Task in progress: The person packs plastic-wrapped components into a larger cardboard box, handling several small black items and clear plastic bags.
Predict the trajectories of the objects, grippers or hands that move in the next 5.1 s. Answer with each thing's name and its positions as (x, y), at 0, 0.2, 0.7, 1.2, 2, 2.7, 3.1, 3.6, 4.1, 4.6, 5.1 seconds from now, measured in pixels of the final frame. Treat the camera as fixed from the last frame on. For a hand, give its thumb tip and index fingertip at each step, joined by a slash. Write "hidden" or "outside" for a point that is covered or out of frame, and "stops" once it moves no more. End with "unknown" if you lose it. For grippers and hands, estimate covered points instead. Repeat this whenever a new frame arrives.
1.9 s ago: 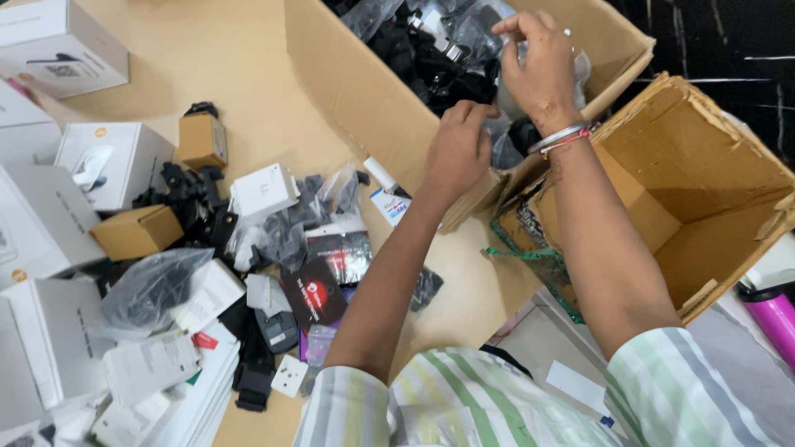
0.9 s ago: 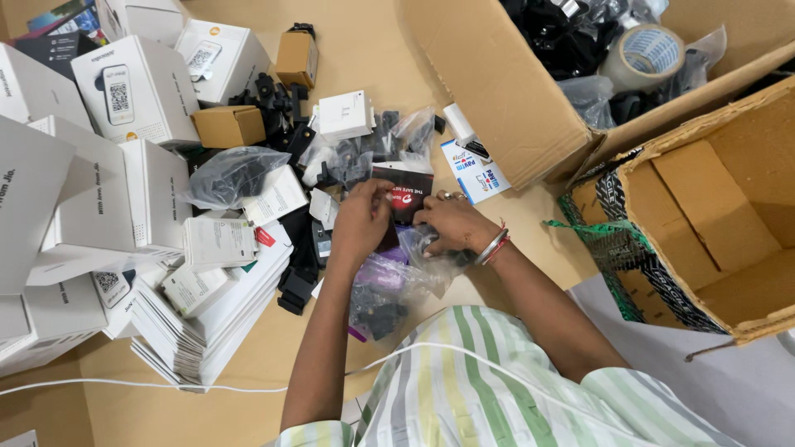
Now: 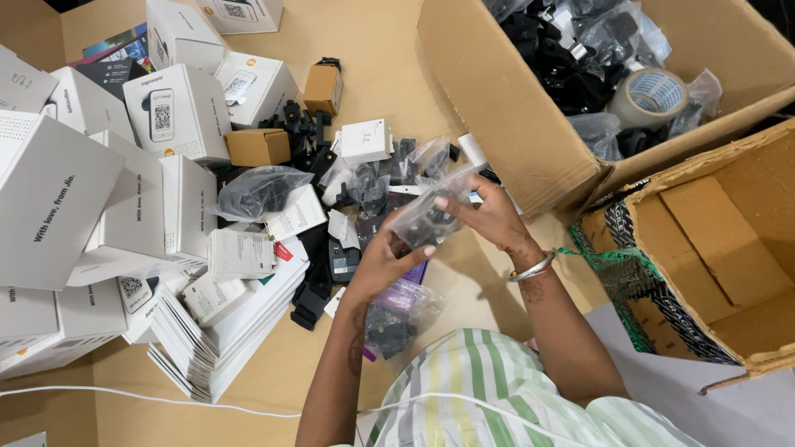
clear zip bag of black parts and rings: (431, 212) (407, 207) (371, 225) (364, 227) (376, 234) (394, 228) (402, 226) (420, 221) (432, 196) (491, 130) (566, 91)
left hand: (433, 252)/(420, 208) (410, 231)/(399, 210) (369, 233)/(360, 216) (378, 240)/(360, 221) (369, 229)/(366, 217) (374, 227)/(383, 226) (371, 212)/(375, 209) (419, 233)/(411, 211) (418, 185)/(413, 178) (467, 115)/(451, 123) (536, 101)/(523, 75)
right hand: (441, 202)/(444, 193) (424, 188)/(415, 183) (378, 221)/(380, 219) (385, 219)/(384, 206) (391, 227)/(389, 221) (403, 205)/(398, 205) (421, 184)/(424, 182) (448, 176)/(451, 172) (478, 157)/(455, 166) (498, 128)/(495, 116) (569, 94)/(571, 81)

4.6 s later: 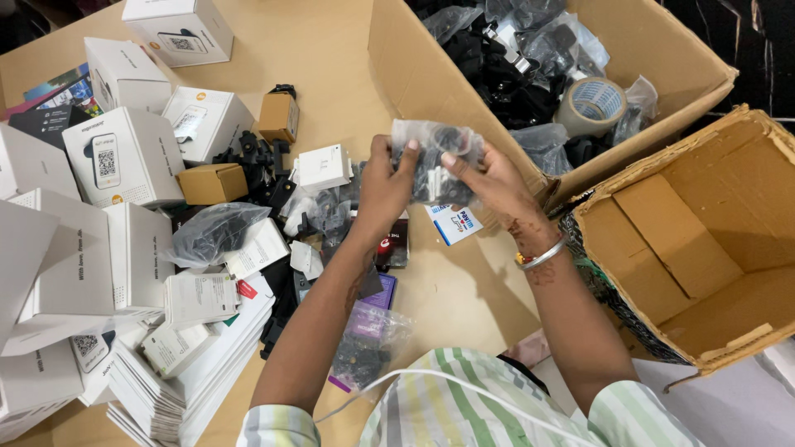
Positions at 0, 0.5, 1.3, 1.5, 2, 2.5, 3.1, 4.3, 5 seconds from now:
clear zip bag of black parts and rings: (436, 161) (507, 120) (589, 68) (603, 61) (606, 63) (609, 77) (586, 81) (629, 104) (629, 104)
left hand: (415, 143)/(402, 151) (485, 124)/(470, 98) (532, 136)/(545, 74) (530, 146)/(550, 86) (535, 152)/(567, 120) (531, 154)/(558, 124) (527, 153)/(554, 119) (395, 176)/(404, 162) (339, 218)/(330, 196)
right hand: (446, 155)/(444, 142) (513, 117)/(516, 103) (615, 61)/(611, 61) (633, 47)/(623, 51) (638, 52)/(628, 53) (650, 75)/(638, 85) (596, 93)/(594, 89) (426, 121)/(417, 112) (396, 181)/(391, 164)

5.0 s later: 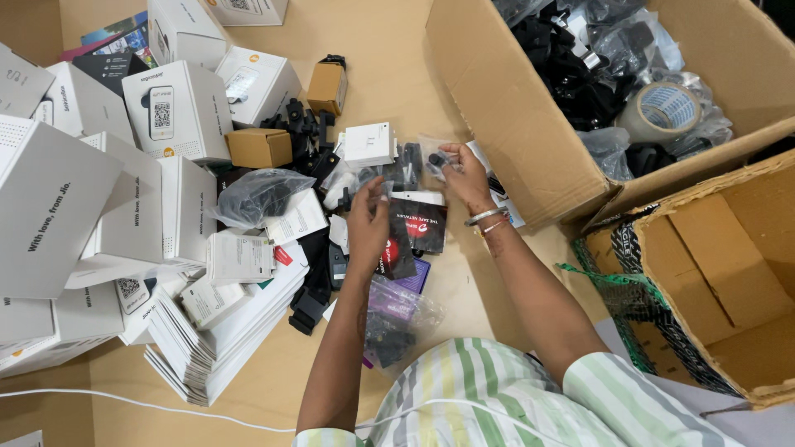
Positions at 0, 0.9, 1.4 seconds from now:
small clear bag with black component: (437, 159) (435, 189) (513, 148)
left hand: (387, 198)/(380, 175) (418, 166)/(413, 165) (484, 107)/(486, 101)
right hand: (444, 166)/(441, 149) (421, 206)/(424, 169) (504, 143)/(499, 94)

